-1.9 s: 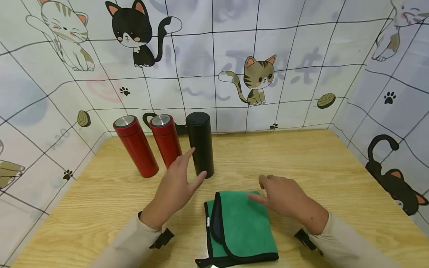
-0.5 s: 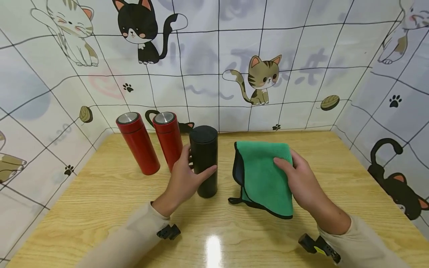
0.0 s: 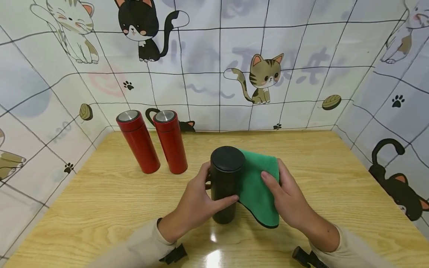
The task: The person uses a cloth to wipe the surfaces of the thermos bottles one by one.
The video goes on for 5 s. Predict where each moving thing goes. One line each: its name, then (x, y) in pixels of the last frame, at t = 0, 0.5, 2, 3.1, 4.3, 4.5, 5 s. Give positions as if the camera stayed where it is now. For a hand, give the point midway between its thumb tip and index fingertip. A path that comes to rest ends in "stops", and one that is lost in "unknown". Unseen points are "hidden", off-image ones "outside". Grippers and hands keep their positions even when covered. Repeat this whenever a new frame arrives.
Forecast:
green cloth with black trim: (258, 186) (256, 195) (256, 193) (258, 189) (253, 197) (252, 194) (256, 189)
left hand: (232, 179) (234, 184) (232, 183) (228, 185) (230, 180) (227, 177) (224, 180)
right hand: (265, 167) (245, 187) (248, 184) (252, 183) (246, 188) (247, 189) (251, 186)

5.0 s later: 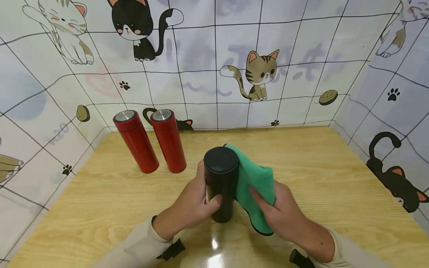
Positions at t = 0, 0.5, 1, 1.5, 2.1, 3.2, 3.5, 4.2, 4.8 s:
black thermos bottle: (222, 184) (226, 185) (225, 186) (225, 186) (226, 184) (225, 186) (226, 178) (210, 180) (214, 184)
green cloth with black trim: (254, 186) (257, 184) (257, 187) (256, 187) (255, 192) (254, 196) (257, 185) (251, 179) (246, 177)
left hand: (222, 178) (227, 180) (231, 182) (232, 182) (231, 178) (233, 181) (229, 179) (224, 173) (227, 178)
right hand: (249, 183) (251, 180) (249, 180) (249, 181) (248, 180) (245, 183) (254, 174) (252, 178) (253, 179)

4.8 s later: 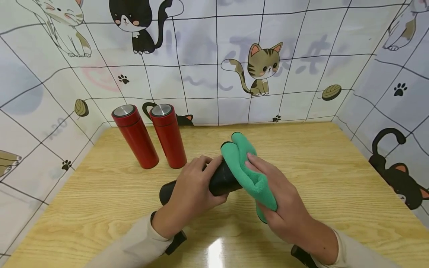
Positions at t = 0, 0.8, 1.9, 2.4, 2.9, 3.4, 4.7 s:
black thermos bottle: (214, 181) (220, 183) (212, 182) (219, 136) (234, 134) (232, 130) (232, 130)
green cloth with black trim: (248, 174) (250, 198) (248, 211) (248, 226) (249, 228) (248, 229) (244, 204)
left hand: (228, 174) (225, 180) (214, 178) (220, 130) (237, 124) (226, 128) (176, 133)
right hand: (255, 176) (243, 180) (242, 191) (243, 211) (242, 214) (241, 217) (246, 185)

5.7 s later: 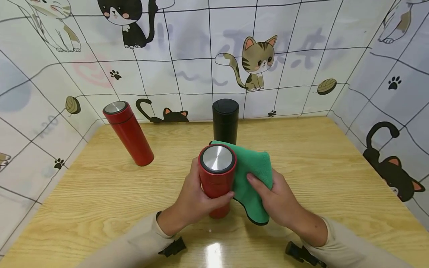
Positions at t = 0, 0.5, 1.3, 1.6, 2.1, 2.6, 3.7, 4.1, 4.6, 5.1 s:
right hand: (247, 170) (246, 174) (245, 179) (248, 176) (245, 176) (248, 171) (246, 177) (241, 179) stops

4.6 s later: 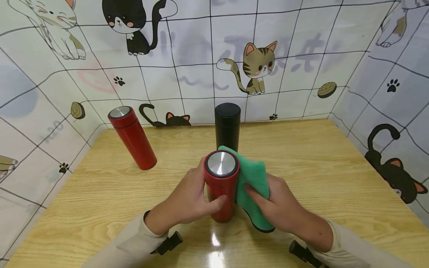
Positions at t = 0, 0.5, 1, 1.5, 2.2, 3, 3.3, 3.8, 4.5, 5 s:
red thermos with silver top: (222, 186) (223, 188) (222, 188) (219, 186) (222, 187) (221, 183) (218, 191) (218, 192) (208, 187) (189, 181)
green cloth with black trim: (253, 187) (253, 189) (251, 190) (250, 190) (254, 183) (263, 176) (243, 179) (242, 181) (244, 200) (240, 210)
left hand: (227, 178) (230, 179) (231, 177) (229, 175) (228, 176) (231, 179) (231, 185) (231, 185) (217, 173) (194, 173)
right hand: (244, 179) (242, 180) (241, 183) (242, 182) (245, 178) (258, 172) (250, 184) (250, 187) (237, 185) (235, 188)

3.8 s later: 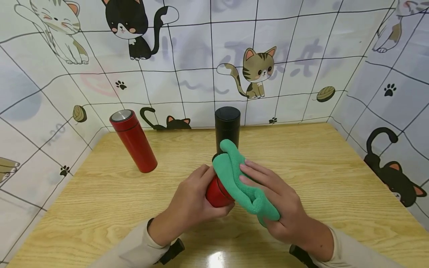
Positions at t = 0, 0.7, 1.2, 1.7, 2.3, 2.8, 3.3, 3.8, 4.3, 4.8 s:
red thermos with silver top: (219, 194) (209, 188) (191, 180) (191, 153) (190, 135) (195, 139) stops
red thermos with silver top: (135, 141) (135, 141) (135, 141) (135, 141) (135, 141) (135, 141) (135, 141) (137, 142) (150, 162) (200, 191)
green cloth with black trim: (242, 183) (245, 202) (241, 213) (236, 212) (233, 225) (232, 225) (232, 223) (234, 220) (238, 199) (246, 185)
left hand: (231, 187) (218, 175) (195, 175) unknown
right hand: (250, 189) (237, 188) (235, 191) (234, 193) (231, 208) (230, 207) (231, 206) (233, 201) (242, 181) (250, 176)

